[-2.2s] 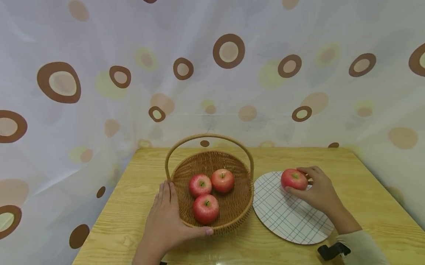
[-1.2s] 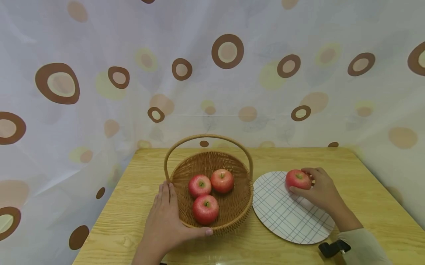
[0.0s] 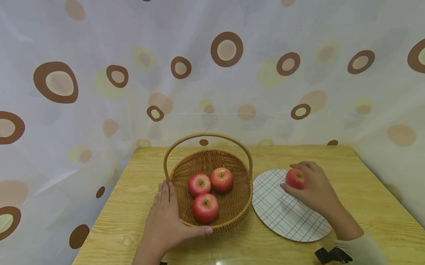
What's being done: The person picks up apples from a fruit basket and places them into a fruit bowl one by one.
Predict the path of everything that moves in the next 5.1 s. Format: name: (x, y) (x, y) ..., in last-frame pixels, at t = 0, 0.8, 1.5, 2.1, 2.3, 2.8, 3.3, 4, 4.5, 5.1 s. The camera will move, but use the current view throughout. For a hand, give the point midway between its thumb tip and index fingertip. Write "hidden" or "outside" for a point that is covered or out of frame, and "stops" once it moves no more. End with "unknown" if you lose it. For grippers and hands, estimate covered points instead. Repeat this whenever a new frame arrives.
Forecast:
right hand: (288, 174) (265, 179) (239, 192) (227, 195) (226, 194) (220, 201) (214, 205) (210, 206) stops

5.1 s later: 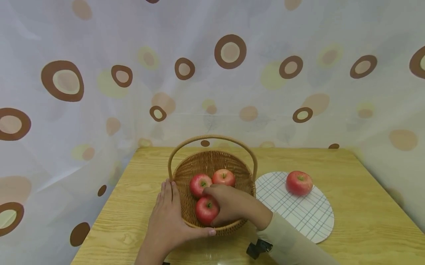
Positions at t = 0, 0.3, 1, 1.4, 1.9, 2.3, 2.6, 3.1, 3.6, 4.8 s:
red apple: (207, 210) (207, 203) (214, 192) (220, 188) (234, 187) (241, 185) (248, 182) (260, 178) (268, 177) (272, 182)
right hand: (211, 208) (210, 200) (217, 191) (224, 187) (236, 185) (244, 183) (251, 179) (263, 177) (269, 176) (273, 179)

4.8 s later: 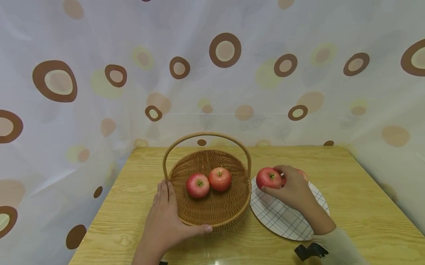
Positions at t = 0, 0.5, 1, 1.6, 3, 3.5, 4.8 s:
right hand: (270, 178) (269, 179) (268, 180) (270, 180) (242, 187) (228, 190) (220, 182)

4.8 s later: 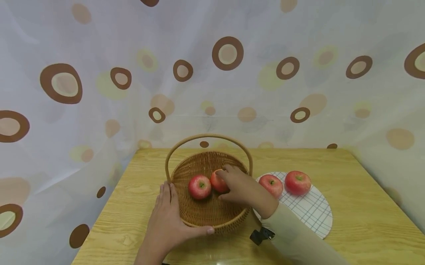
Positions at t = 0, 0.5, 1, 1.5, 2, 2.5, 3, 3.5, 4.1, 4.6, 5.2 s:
orange-red apple: (222, 181) (222, 181) (221, 181) (221, 184) (221, 188) (220, 187) (216, 183) (219, 184) (231, 183) (251, 180) (279, 182)
right hand: (222, 184) (222, 180) (222, 178) (222, 182) (222, 183) (223, 186) (219, 182) (220, 183) (233, 183) (253, 182) (278, 182)

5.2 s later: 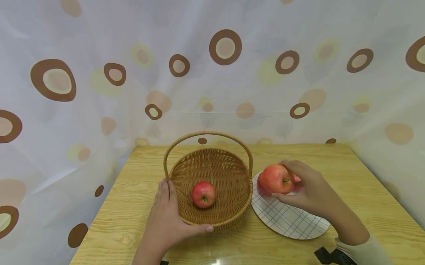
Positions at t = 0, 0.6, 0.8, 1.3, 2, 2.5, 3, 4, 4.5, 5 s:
orange-red apple: (278, 180) (302, 187) (304, 189) (306, 196) (307, 200) stops
right hand: (277, 180) (298, 186) (301, 188) (304, 192) (305, 197) (306, 198) (305, 197) (292, 189) (276, 190) (260, 191)

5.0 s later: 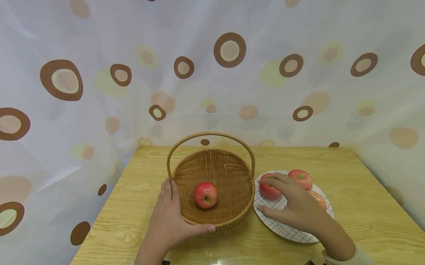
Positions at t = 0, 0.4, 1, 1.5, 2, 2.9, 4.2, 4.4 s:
right hand: (262, 193) (248, 197) (230, 198) (218, 191) (213, 188) (209, 187) (212, 190) (212, 194)

